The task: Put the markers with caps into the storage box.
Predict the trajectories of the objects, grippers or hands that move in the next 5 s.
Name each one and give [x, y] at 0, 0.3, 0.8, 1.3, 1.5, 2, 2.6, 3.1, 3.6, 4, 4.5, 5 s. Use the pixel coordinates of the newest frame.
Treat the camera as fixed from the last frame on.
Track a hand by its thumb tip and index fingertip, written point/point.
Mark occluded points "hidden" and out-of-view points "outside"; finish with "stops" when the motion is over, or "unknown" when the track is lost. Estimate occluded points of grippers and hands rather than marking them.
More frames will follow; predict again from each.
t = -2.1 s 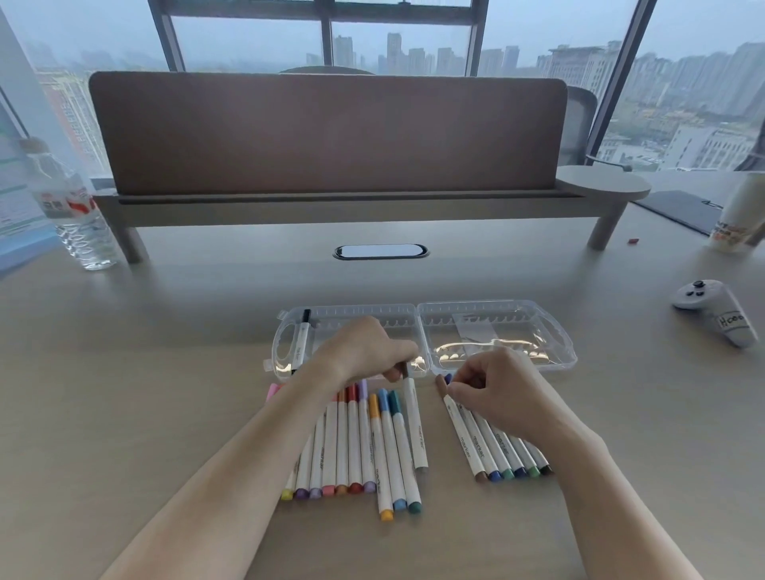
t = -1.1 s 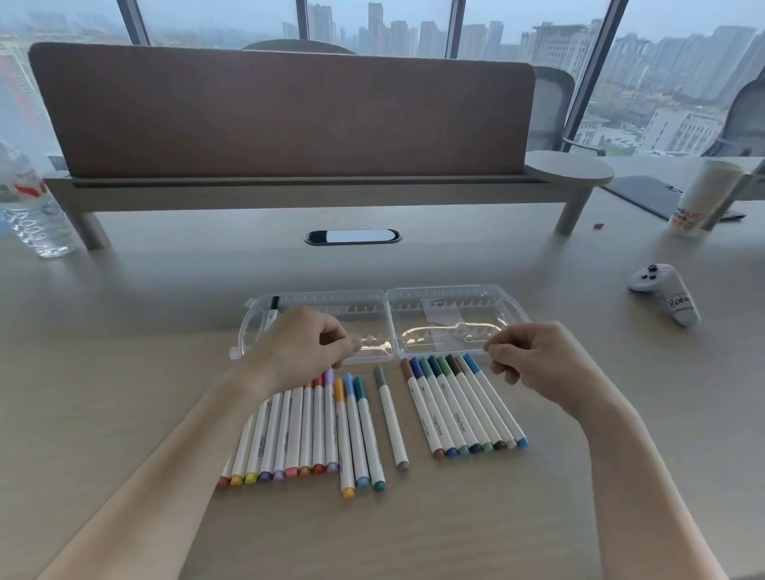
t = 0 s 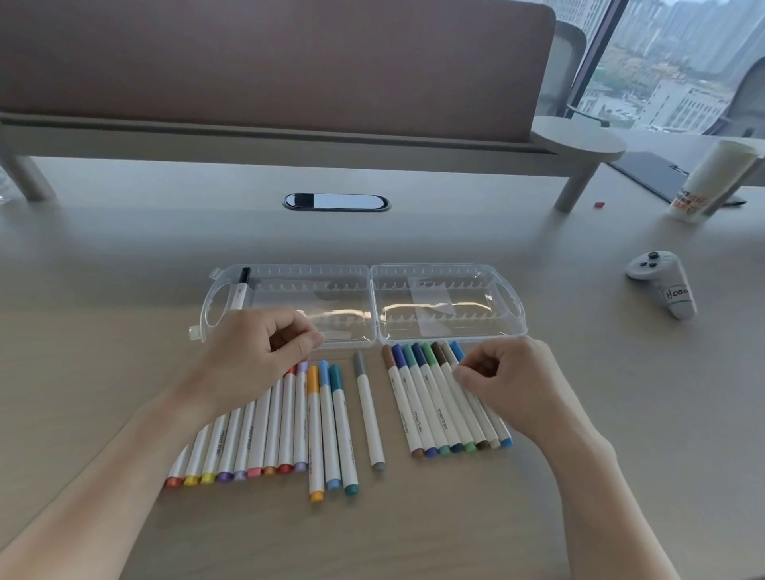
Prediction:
gray-capped marker: [368, 411] [368, 411] [368, 411] [368, 411] [368, 411] [368, 411] [368, 415] [363, 412] [328, 370] [250, 319] [247, 306] [244, 305]
beige-capped marker: [480, 413] [475, 410] [473, 412] [467, 406] [467, 407] [461, 401] [464, 405] [466, 408] [405, 366] [323, 334] [292, 312] [276, 304]
left hand: [317, 335]/[320, 346] [315, 333]/[317, 344] [317, 336]/[319, 348] [314, 337]/[316, 349] [313, 334]/[314, 347] [335, 328]/[328, 342] [376, 346]/[348, 354] [371, 359]/[355, 362] [323, 304]/[318, 329] [245, 271]/[254, 280] [243, 260]/[256, 267] [244, 259]/[257, 260]
right hand: [462, 369]/[463, 380] [449, 370]/[460, 379] [444, 375]/[466, 379] [456, 382]/[461, 377] [458, 383]/[460, 377] [456, 381]/[457, 375] [455, 384]/[465, 387] [464, 385]/[471, 383] [405, 351]/[408, 338] [334, 316]/[334, 311] [307, 303]/[306, 302] [296, 300]/[294, 301]

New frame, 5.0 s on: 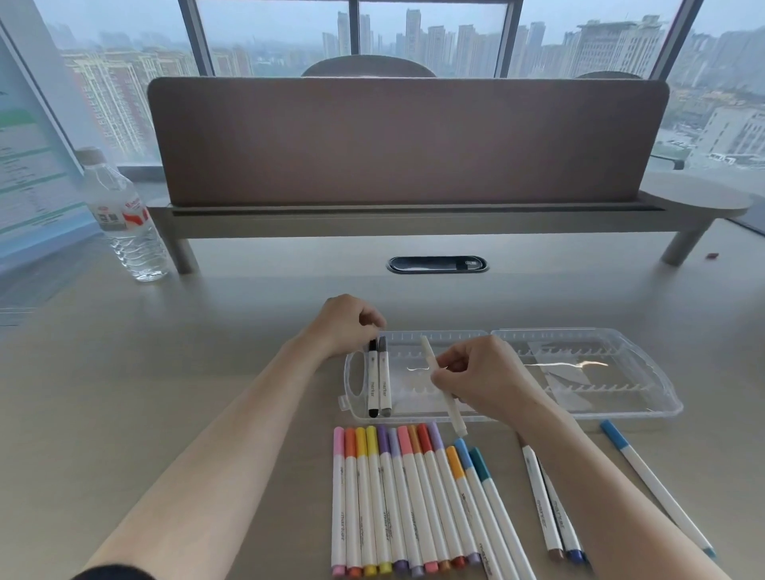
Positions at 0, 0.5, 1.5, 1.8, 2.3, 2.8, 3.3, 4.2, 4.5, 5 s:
beige-capped marker: [443, 385] [425, 374] [406, 352] [400, 353] [400, 360] [394, 369] [392, 372] [399, 379] stops
left hand: [374, 328]/[384, 328] [416, 324]/[408, 330] [384, 318]/[395, 322] [388, 319]/[392, 312] [398, 325]/[398, 321] [401, 338]/[389, 328] [389, 353]/[381, 331] [464, 355]/[459, 351] [515, 389]/[508, 388] [520, 410]/[505, 409]
right hand: [436, 373]/[434, 373] [415, 358]/[418, 353] [402, 368]/[411, 381] [393, 373]/[403, 374] [392, 381]/[407, 359] [386, 381]/[398, 370] [372, 390]/[399, 372] [568, 408]/[569, 408] [610, 442]/[618, 452] [591, 464]/[621, 483]

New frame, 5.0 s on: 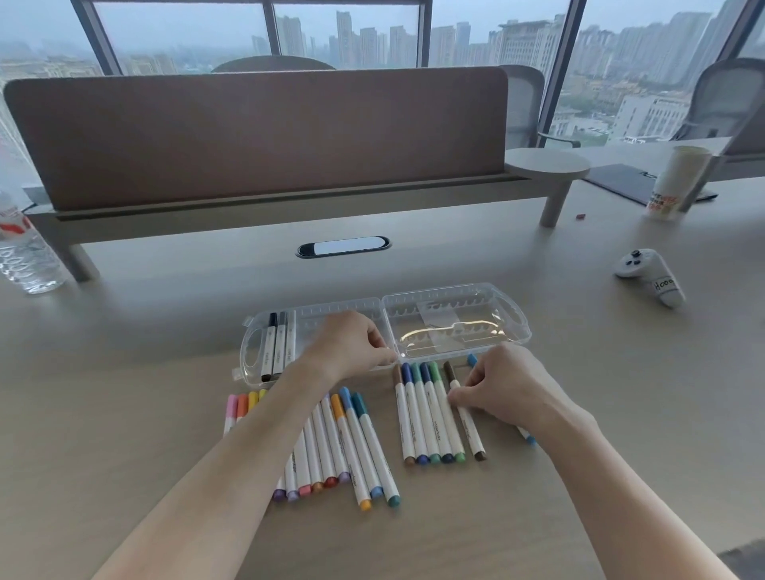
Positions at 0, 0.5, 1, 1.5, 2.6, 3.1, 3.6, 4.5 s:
dark brown-capped marker: [465, 411] [451, 385] [341, 340] [296, 333] [294, 339] stops
left hand: [395, 355]/[383, 356] [406, 323]/[399, 336] [322, 285]/[324, 302] [298, 291]/[298, 295] [290, 304]/[296, 303] [388, 341]/[385, 339] [387, 353]/[383, 348] [387, 350]/[369, 365]
right hand: [452, 389]/[476, 400] [444, 376]/[468, 389] [341, 346]/[346, 349] [285, 348]/[299, 320] [352, 346]/[357, 342] [443, 373]/[450, 380] [430, 404]/[442, 404] [402, 413]/[424, 424]

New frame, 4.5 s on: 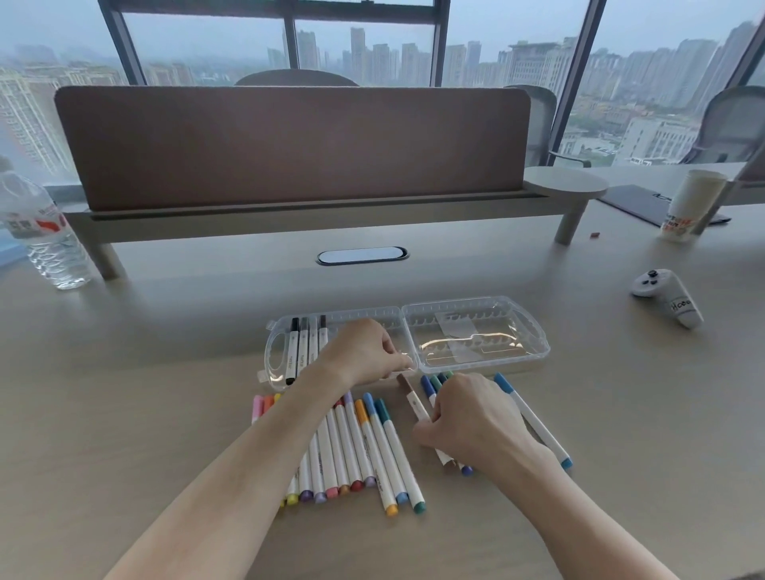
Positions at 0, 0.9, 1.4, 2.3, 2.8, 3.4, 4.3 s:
light brown-capped marker: [426, 421] [338, 334] [331, 340] stops
left hand: [409, 358]/[391, 372] [329, 296]/[328, 307] [337, 304]/[330, 307] [334, 309]/[327, 311] [330, 306]/[326, 311] [333, 297]/[326, 304] [334, 308]/[328, 310]
right hand: [425, 420]/[449, 432] [346, 359]/[344, 354] [326, 356]/[335, 357] [327, 363]/[334, 348] [325, 366]/[333, 345] [333, 350]/[331, 325] [324, 354]/[331, 331]

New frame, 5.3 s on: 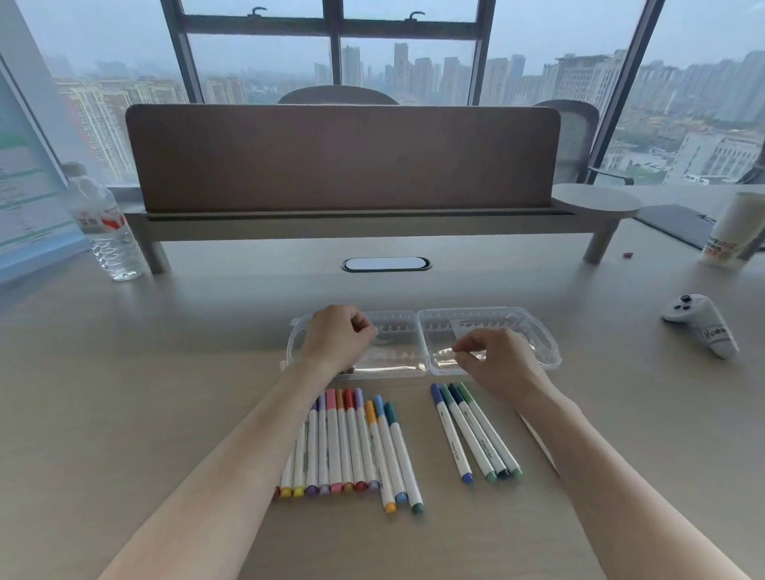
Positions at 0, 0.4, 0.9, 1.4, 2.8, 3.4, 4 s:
navy-capped marker: [479, 432] [479, 432] [479, 432] [479, 432] [419, 386] [366, 336] [357, 335]
sky blue-capped marker: [539, 442] [539, 442] [529, 434] [501, 399] hidden [511, 422] [511, 422]
left hand: [373, 326]/[370, 330] [405, 383]/[397, 388] [467, 424]/[438, 420] [442, 400]/[420, 409] [398, 334]/[394, 349] [360, 300]/[356, 307] [370, 312]/[362, 315]
right hand: [462, 355]/[455, 352] [533, 384]/[522, 374] [522, 433]/[532, 426] [487, 421]/[499, 429] [425, 394]/[440, 410] [367, 357]/[374, 344] [351, 352]/[363, 337]

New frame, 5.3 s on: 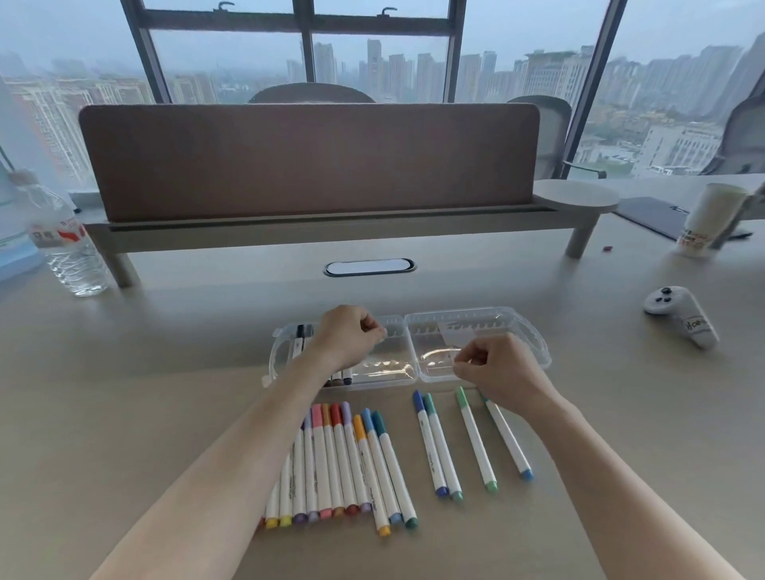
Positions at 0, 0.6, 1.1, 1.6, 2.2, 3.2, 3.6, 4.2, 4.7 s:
royal blue-capped marker: [429, 444] [429, 444] [432, 451] [439, 453] [421, 438] [350, 339] [353, 344] [355, 353] hidden
sky blue-capped marker: [507, 435] [507, 435] [502, 431] [490, 431] [490, 412] stops
left hand: [383, 328]/[378, 333] [409, 376]/[394, 388] [432, 393]/[406, 398] [413, 402]/[405, 404] [396, 390]/[395, 395] [346, 300]/[346, 306] [362, 312]/[354, 318] [356, 319]/[349, 322] [415, 335]/[412, 337]
right hand: [460, 367]/[460, 369] [501, 400]/[506, 408] [492, 423]/[503, 418] [478, 425]/[490, 417] [447, 429]/[456, 442] [361, 363]/[363, 364] [351, 361]/[358, 353] [362, 360]/[361, 354] [489, 391]/[502, 402]

